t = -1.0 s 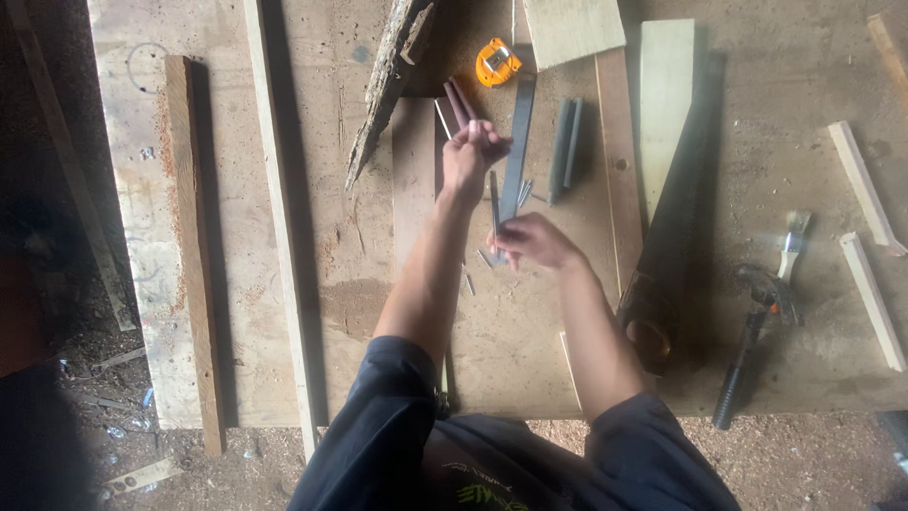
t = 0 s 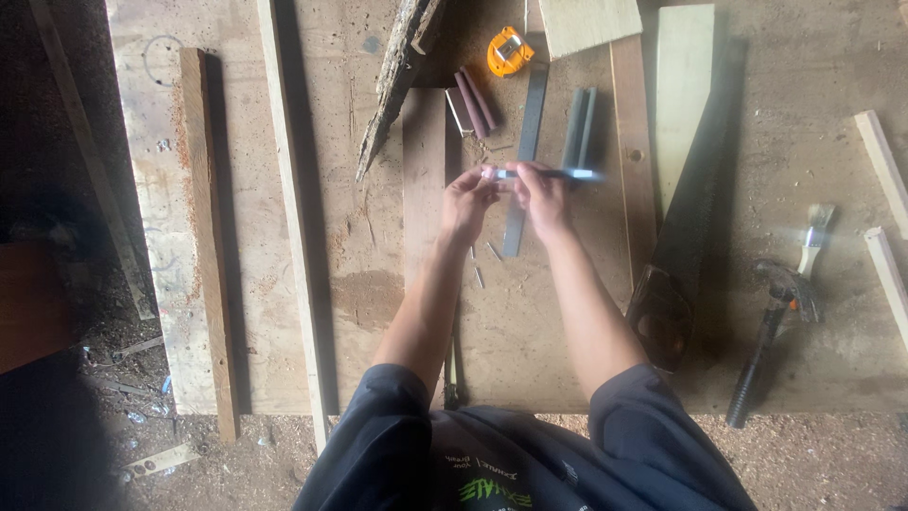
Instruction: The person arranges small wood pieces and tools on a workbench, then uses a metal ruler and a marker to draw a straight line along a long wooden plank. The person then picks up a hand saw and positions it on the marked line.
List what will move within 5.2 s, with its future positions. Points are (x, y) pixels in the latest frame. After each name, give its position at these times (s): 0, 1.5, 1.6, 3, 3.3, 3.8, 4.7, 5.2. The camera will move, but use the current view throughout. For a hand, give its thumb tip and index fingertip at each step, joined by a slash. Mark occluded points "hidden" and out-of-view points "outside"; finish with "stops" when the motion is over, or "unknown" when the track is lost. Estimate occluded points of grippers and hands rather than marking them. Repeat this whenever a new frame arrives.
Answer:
black marker with white ends: (539, 173) (518, 206) stops
hand saw with black and yellow handle: (684, 227) (684, 227) (684, 227) (316, 406) (291, 455) outside outside (336, 496)
long narrow pale wooden plank: (295, 213) (295, 213) (295, 213) (295, 213) (295, 213) (350, 231) (363, 191) (355, 195)
left hand: (490, 177)/(496, 171) (473, 217)/(510, 207) (476, 222)/(516, 215) (325, 402)/(314, 394) (333, 461)/(350, 447) outside (382, 470)/(380, 459) (357, 477)/(370, 469)
right hand: (519, 168)/(509, 171) (489, 257)/(478, 229) (502, 267)/(495, 245) (381, 495)/(367, 433) outside/(345, 500) outside outside outside

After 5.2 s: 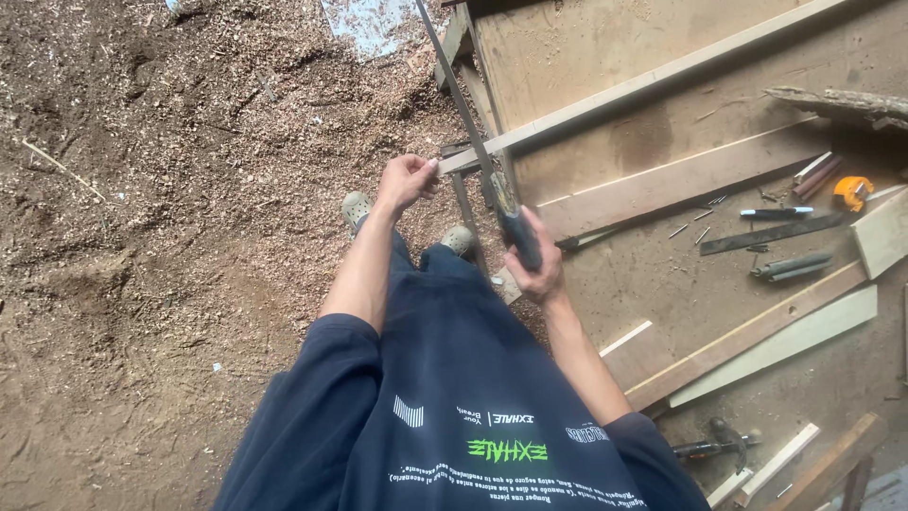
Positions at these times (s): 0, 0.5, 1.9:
hand saw with black and yellow handle: (477, 145) (483, 148) (596, 142)
long narrow pale wooden plank: (645, 81) (642, 87) (619, 146)
left hand: (436, 160)/(435, 171) (438, 159)/(439, 169) (458, 216)/(468, 205)
right hand: (511, 255)/(525, 207) (515, 252)/(524, 203) (523, 198)/(564, 187)

